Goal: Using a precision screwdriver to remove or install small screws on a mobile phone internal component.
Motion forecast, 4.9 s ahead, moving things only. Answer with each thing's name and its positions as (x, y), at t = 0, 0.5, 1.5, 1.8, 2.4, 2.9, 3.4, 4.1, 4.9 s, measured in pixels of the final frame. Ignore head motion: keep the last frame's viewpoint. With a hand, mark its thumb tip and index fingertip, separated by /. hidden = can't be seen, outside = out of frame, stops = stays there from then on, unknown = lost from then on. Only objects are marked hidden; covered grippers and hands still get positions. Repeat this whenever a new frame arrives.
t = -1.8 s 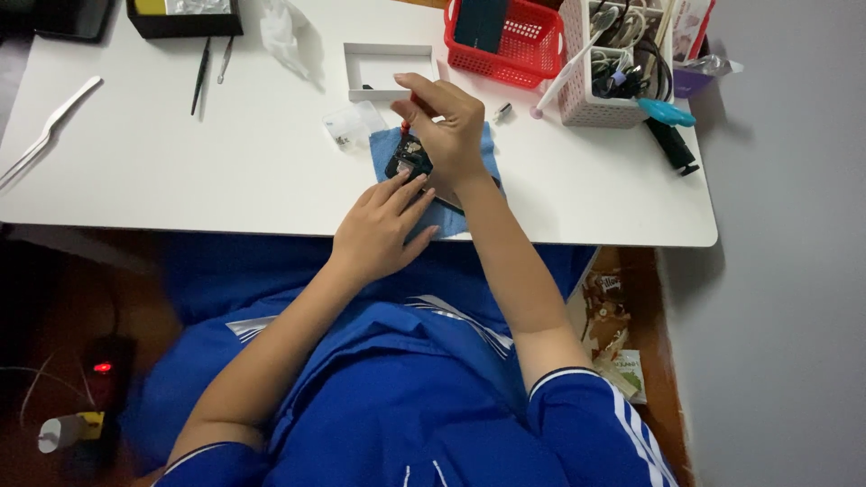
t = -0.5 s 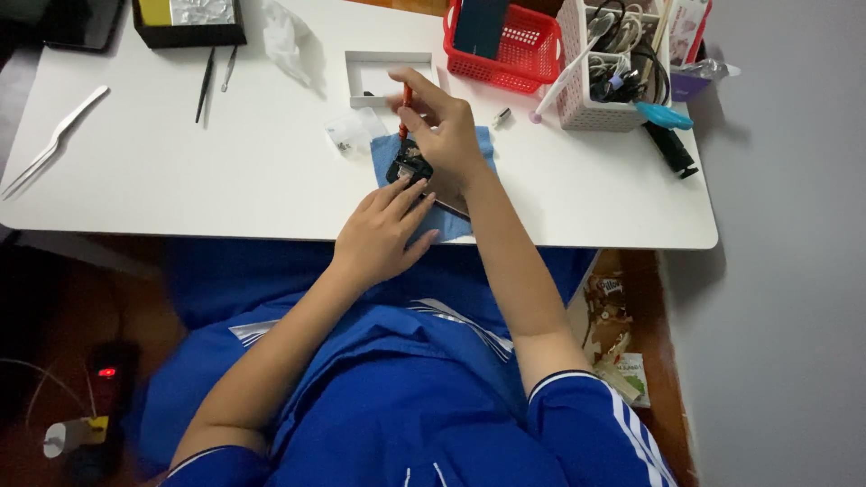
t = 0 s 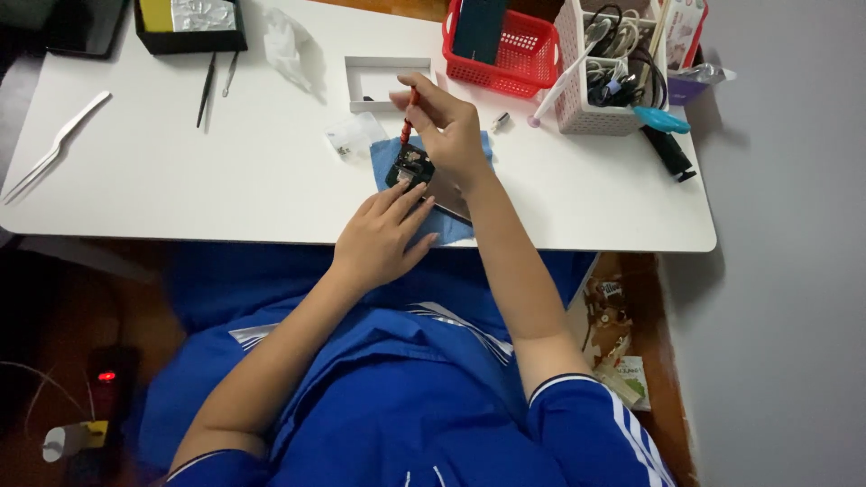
left hand: (436, 235)/(433, 198) (435, 235)/(432, 199) (435, 235)/(432, 198) (436, 235)/(433, 198) (436, 235)/(433, 198) (436, 235)/(433, 199) (436, 235)/(433, 198) (422, 220)/(424, 192) (400, 154)/(392, 144)
right hand: (408, 110)/(401, 80) (405, 107)/(401, 78) (400, 108)/(411, 83) (394, 108)/(414, 98) (401, 108)/(391, 85) (394, 115)/(401, 98) (405, 111)/(397, 93) (415, 96)/(423, 83) (413, 112)/(410, 102)

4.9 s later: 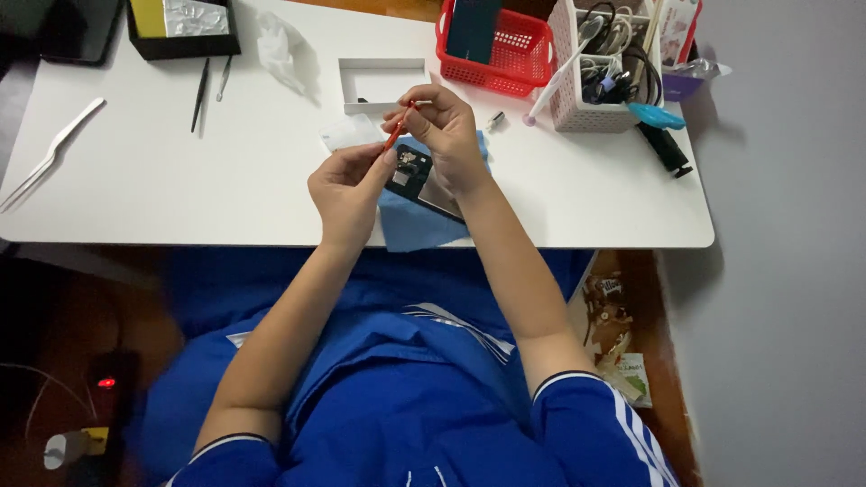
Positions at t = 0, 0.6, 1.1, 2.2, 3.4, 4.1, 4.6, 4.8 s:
red precision screwdriver: (396, 131) (394, 137) (396, 140) (402, 137) (397, 125) (371, 131) (379, 126) (383, 127)
left hand: (393, 155)/(385, 145) (389, 161)/(383, 153) (398, 157)/(387, 149) (396, 162)/(390, 160) (323, 134)/(325, 119) (328, 161)/(328, 122) (329, 165)/(330, 119) (340, 165)/(345, 126)
right hand: (404, 113)/(401, 103) (407, 113)/(401, 104) (407, 112)/(402, 106) (417, 103)/(408, 100) (400, 105)/(394, 116) (368, 123)/(365, 126) (386, 110)/(378, 118) (394, 105)/(383, 118)

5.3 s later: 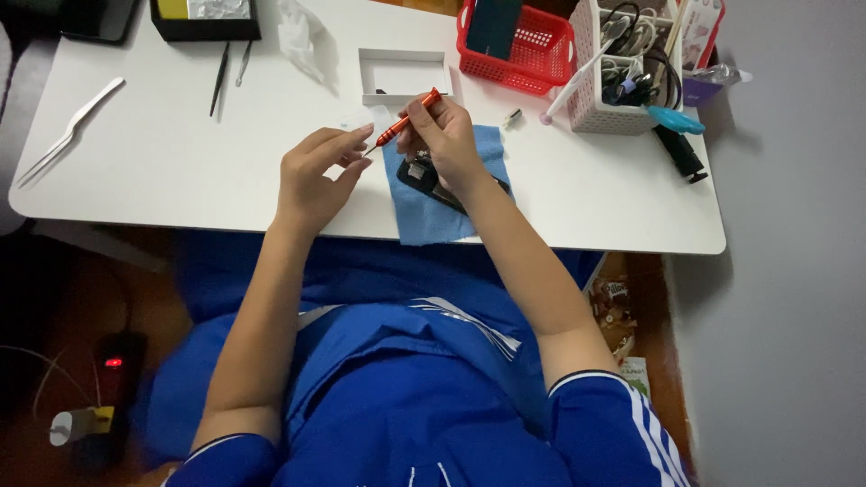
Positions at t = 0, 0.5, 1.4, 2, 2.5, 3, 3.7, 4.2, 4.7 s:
red precision screwdriver: (402, 123) (402, 123) (399, 124) (399, 122) (399, 122) (398, 125) (420, 119) (417, 127) (413, 133)
left hand: (367, 157)/(372, 124) (366, 163)/(371, 125) (357, 155)/(327, 96) (356, 154)/(322, 96) (358, 153)/(323, 95) (357, 154)/(326, 99) (368, 153)/(325, 106) (359, 144)/(336, 117) (369, 153)/(363, 143)
right hand: (411, 100)/(402, 113) (407, 102)/(398, 115) (406, 111)/(399, 118) (410, 109)/(400, 116) (410, 110)/(400, 115) (404, 114)/(397, 118) (419, 104)/(417, 117) (400, 120)/(409, 140) (396, 123)/(408, 141)

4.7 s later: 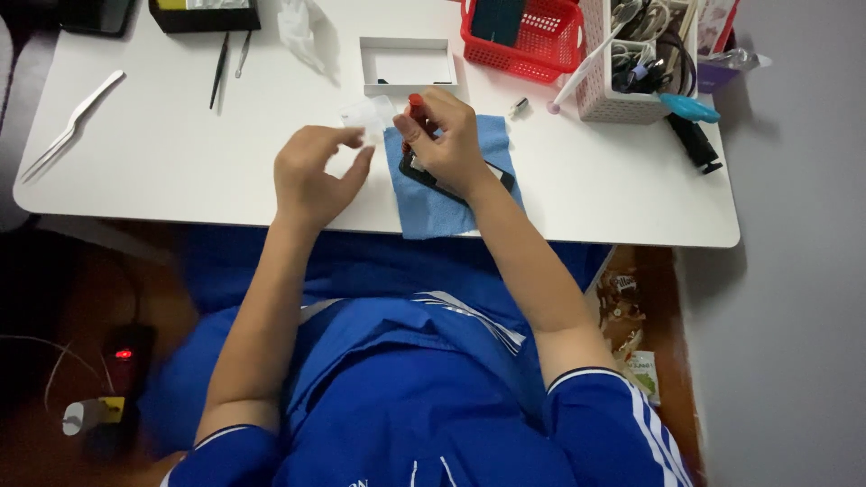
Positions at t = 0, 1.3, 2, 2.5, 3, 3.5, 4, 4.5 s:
left hand: (369, 146)/(363, 135) (394, 176)/(401, 170) (393, 173)/(400, 170) (390, 171)/(397, 167) (388, 175)/(398, 172) (390, 176)/(398, 172) (391, 173)/(399, 169) (382, 173)/(394, 172)

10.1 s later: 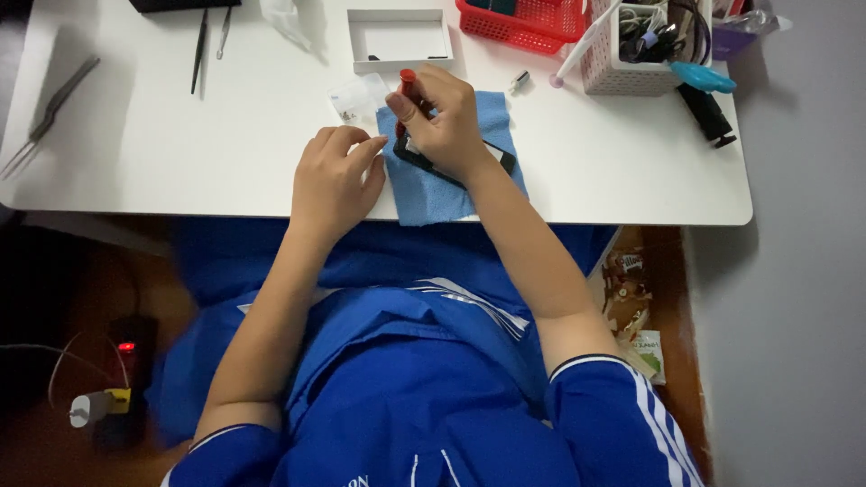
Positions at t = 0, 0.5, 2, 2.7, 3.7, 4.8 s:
left hand: (375, 152)/(384, 139) (400, 133)/(385, 117) (396, 137)/(400, 142) (412, 138)/(392, 136) (396, 136)/(397, 140) (375, 157)/(372, 151)
right hand: (389, 93)/(411, 114) (384, 101)/(382, 81) (404, 97)/(380, 95) (403, 98)/(379, 98) (402, 103)/(380, 105) (392, 103)/(385, 107)

